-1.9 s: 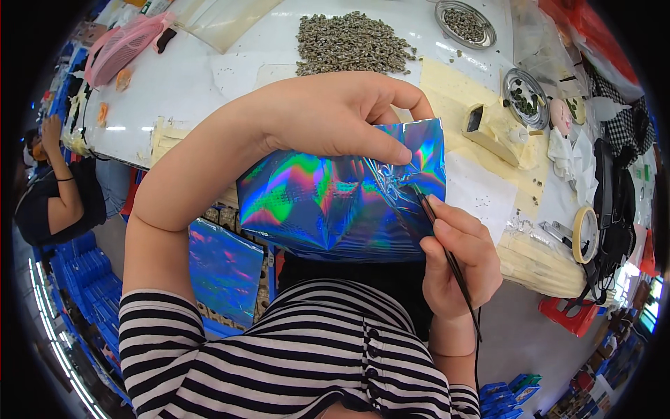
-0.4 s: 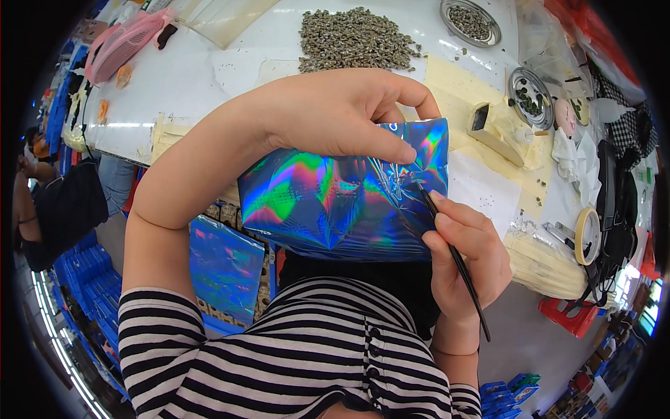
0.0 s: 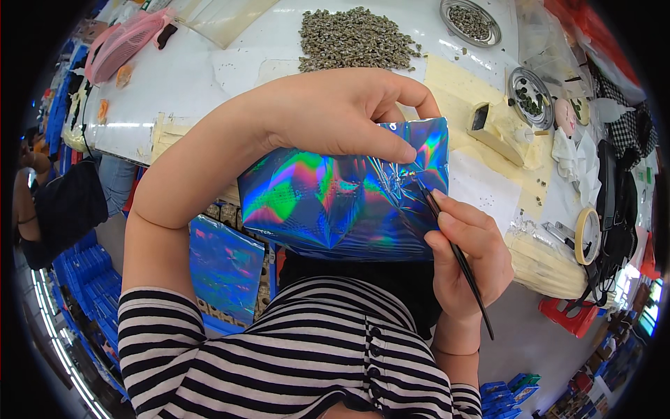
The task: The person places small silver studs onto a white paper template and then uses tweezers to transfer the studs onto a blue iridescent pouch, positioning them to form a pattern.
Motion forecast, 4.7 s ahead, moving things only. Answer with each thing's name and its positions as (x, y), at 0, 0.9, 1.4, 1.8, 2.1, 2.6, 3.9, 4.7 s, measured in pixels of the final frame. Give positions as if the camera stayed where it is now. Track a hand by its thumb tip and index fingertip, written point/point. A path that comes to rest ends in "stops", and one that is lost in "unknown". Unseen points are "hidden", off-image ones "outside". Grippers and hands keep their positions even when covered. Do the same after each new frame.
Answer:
blue iridescent sheet: (345, 195) (345, 195) (345, 195) (345, 195) (345, 195) (343, 199) (422, 213) (460, 249)
black tweezers: (457, 255) (466, 259) (464, 251) (463, 250) (465, 252) (484, 264) (522, 277) (540, 311)
left hand: (407, 163)/(425, 144) (406, 164)/(424, 144) (407, 165)/(425, 145) (407, 165)/(425, 144) (408, 165)/(426, 144) (401, 172)/(428, 142) (497, 201)/(482, 192) (477, 191)/(478, 189)
right hand: (411, 232)/(442, 221) (415, 239)/(449, 227) (416, 233)/(446, 221) (416, 231)/(444, 220) (417, 232)/(446, 220) (436, 259)/(469, 233) (498, 242)/(514, 257) (513, 292)/(531, 306)

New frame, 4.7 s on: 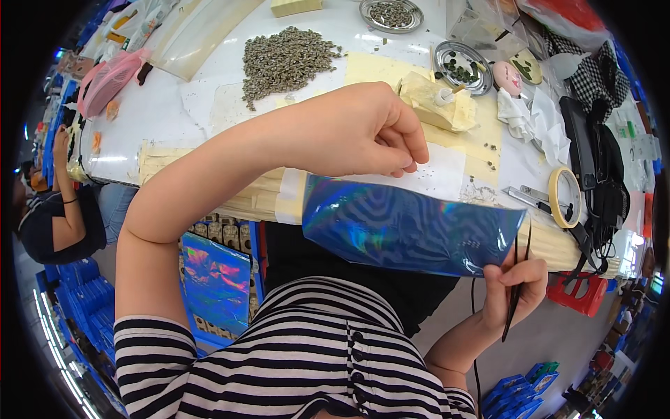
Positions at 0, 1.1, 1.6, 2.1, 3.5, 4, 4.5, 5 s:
blue iridescent sheet: (414, 227) (471, 209) (482, 223) (530, 204) (507, 189) (518, 203) (523, 197) (502, 182)
black tweezers: (516, 281) (614, 211) (575, 287) hidden (616, 236) (609, 204) (610, 180) (608, 182)
left hand: (409, 164)/(417, 164) (462, 166)/(463, 183) (462, 194)/(478, 178) (456, 272)/(485, 206) (481, 213)/(508, 211) (446, 188)/(466, 170) (436, 251)/(454, 211) (420, 203)/(426, 190)
right hand: (479, 264)/(505, 278) (590, 165)/(601, 167) (554, 276)/(574, 264) (636, 162)/(632, 108) (613, 203)/(616, 213) (599, 174)/(604, 186) (600, 155)/(608, 166) (602, 151)/(610, 170)

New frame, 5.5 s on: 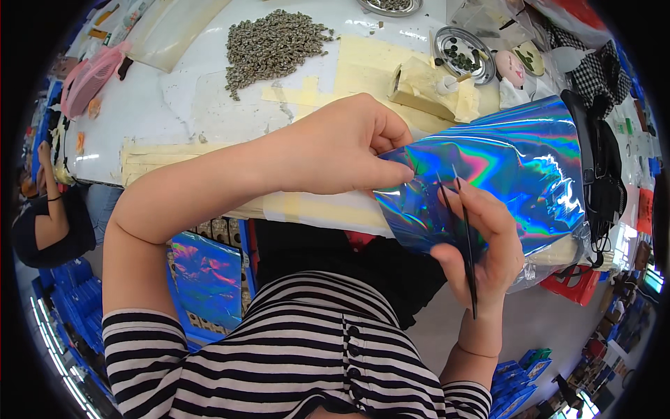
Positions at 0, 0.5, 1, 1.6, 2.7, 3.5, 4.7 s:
black tweezers: (465, 243) (466, 233) (461, 232) (464, 232) (466, 232) (469, 230) hidden
left hand: (406, 182)/(407, 174) (403, 173)/(407, 150) (402, 175)/(408, 149) (402, 174)/(409, 150) (403, 174)/(412, 150) (404, 178)/(410, 159) (405, 176)/(414, 158)
right hand: (428, 243)/(461, 197) (430, 210)/(442, 191) (428, 208)/(440, 190) (429, 208)/(440, 189) stops

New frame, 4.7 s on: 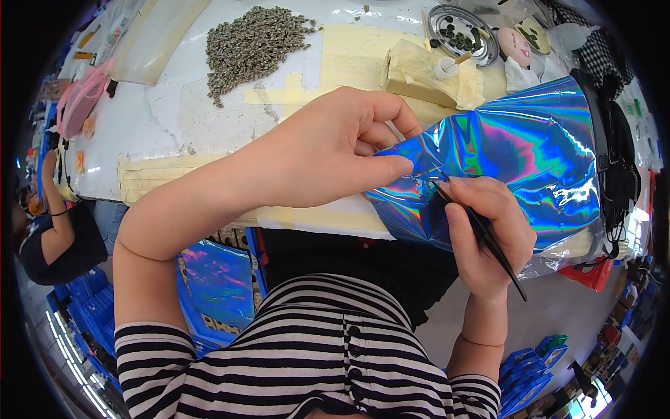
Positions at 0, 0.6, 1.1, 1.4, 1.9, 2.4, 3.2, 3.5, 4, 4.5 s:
black tweezers: hidden (484, 234) (486, 234) (484, 234) (482, 233) (480, 231) (481, 232) (482, 232) (484, 234) (502, 238)

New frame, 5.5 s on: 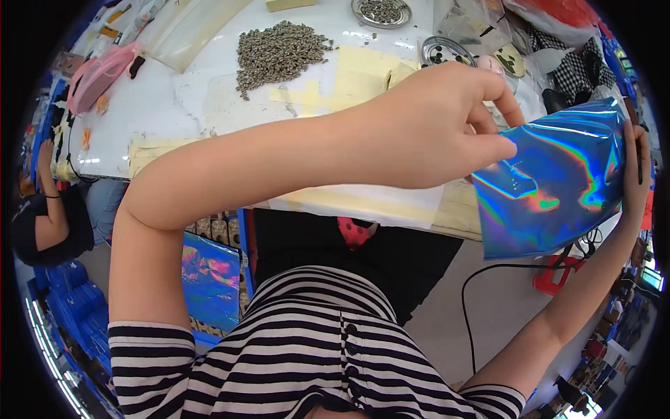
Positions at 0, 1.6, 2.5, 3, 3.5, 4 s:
blue iridescent sheet: (553, 180) (520, 147) (529, 148) stops
black tweezers: (639, 162) (598, 186) (526, 253) (438, 310) (348, 287) hidden
blue iridescent sheet: (209, 281) (209, 281) (209, 275) (212, 305) (244, 266) (643, 209)
left hand: (504, 152)/(501, 133) (360, 138)/(350, 188) (241, 266)/(219, 239) (191, 283)/(191, 280) (218, 401)/(164, 311) unknown
right hand: (626, 133)/(623, 115) (599, 144)/(595, 145) (524, 243)/(525, 213) (399, 285)/(408, 250) (323, 289)/(299, 274) (629, 236)/(631, 231)

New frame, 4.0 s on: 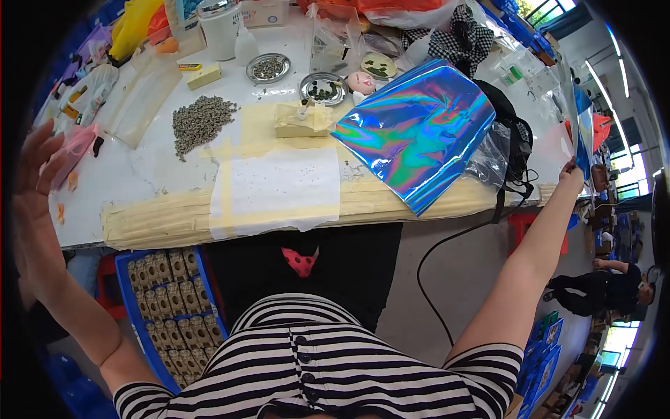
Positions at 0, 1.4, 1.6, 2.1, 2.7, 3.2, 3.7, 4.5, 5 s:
black tweezers: hidden hidden hidden hidden (559, 178) (557, 160) (554, 188) (542, 185) (548, 182)
camouflage toy tank shell: (194, 293) (194, 293) (194, 293) (194, 293) (193, 303) (118, 326) (105, 301) (115, 240) (122, 224)
camouflage toy tank shell: (181, 296) (181, 296) (181, 296) (181, 296) (177, 302) (110, 296) (104, 264) (118, 205) (126, 191)
camouflage toy tank shell: (169, 299) (169, 299) (169, 299) (169, 299) (164, 302) (100, 267) (101, 224) (124, 175) (128, 164)
right hand: (577, 162)/(576, 157) (560, 105)/(552, 95) (558, 107)/(552, 97) (558, 128)/(561, 115) (561, 131)/(554, 126) (555, 132)/(543, 121) (556, 151)/(548, 136) (544, 136)/(535, 135) (546, 140)/(535, 130)

